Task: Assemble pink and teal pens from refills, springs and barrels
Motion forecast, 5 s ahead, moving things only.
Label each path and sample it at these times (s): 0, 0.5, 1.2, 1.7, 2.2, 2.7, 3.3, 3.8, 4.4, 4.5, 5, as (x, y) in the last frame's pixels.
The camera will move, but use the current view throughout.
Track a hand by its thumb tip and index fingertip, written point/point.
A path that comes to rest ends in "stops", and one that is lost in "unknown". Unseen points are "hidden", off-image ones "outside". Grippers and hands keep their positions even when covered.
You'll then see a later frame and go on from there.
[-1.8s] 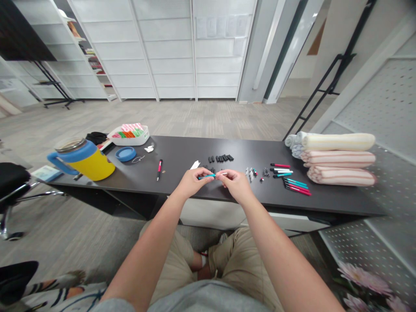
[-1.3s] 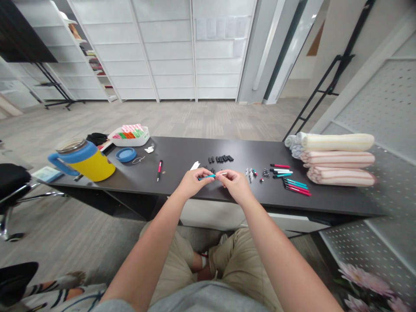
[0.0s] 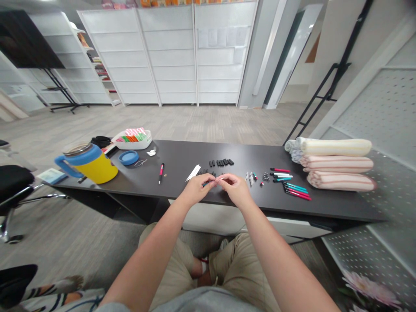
teal pen barrel with white refill: (209, 182) (204, 174) (204, 173) (204, 173) (204, 172) (201, 170) (204, 177) (211, 178) (212, 181) stops
small metal spring: hidden hidden hidden hidden hidden hidden (231, 180) (227, 180) (225, 180) stops
left hand: (215, 183)/(217, 184) (200, 163)/(202, 167) (200, 163)/(201, 166) (199, 163)/(200, 165) (199, 163)/(200, 164) (204, 168)/(205, 167) (211, 177)/(212, 177) (213, 180)/(213, 181) (215, 183)/(214, 183) stops
right hand: (217, 180)/(217, 181) (209, 186)/(210, 184) (209, 186)/(212, 190) (210, 185)/(210, 191) (211, 185)/(210, 188) (232, 181)/(233, 176) (229, 181)/(230, 180) (229, 181)/(229, 183) (228, 182)/(228, 181) (228, 182)/(228, 181) (225, 184)/(226, 183)

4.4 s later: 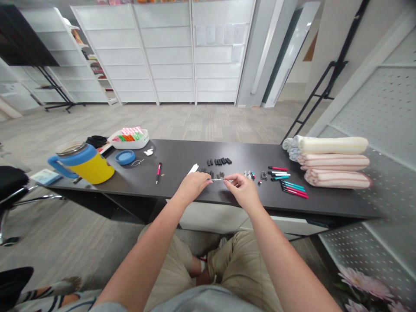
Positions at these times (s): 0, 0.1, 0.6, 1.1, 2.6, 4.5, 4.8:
teal pen barrel with white refill: (210, 180) (210, 180) (211, 182) (212, 184) (193, 169) (201, 177) (204, 180)
black pen grip section: hidden hidden hidden hidden (217, 180) hidden (228, 175)
left hand: (212, 182)/(212, 182) (213, 182)/(212, 182) (213, 183)/(211, 182) (214, 188)/(212, 183) (198, 167)/(200, 170) (207, 176)/(207, 178) (211, 181)/(211, 182)
right hand: (225, 181)/(225, 181) (226, 181)/(226, 180) (223, 183)/(224, 183) (220, 185)/(220, 184) (217, 183)/(218, 178) unknown

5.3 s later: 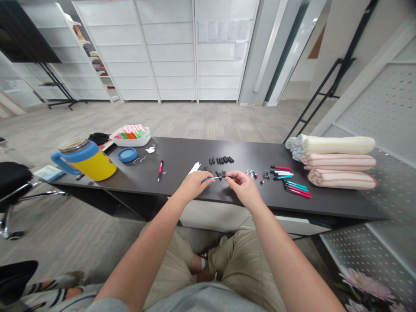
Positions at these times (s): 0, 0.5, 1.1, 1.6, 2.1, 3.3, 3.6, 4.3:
teal pen barrel with white refill: (207, 179) (212, 183) (214, 184) (216, 183) (215, 182) stops
right hand: (226, 178)/(226, 177) (219, 184)/(218, 182) (219, 184)/(218, 183) (220, 182)/(219, 187) (218, 182)/(220, 190) (219, 184)/(218, 186) stops

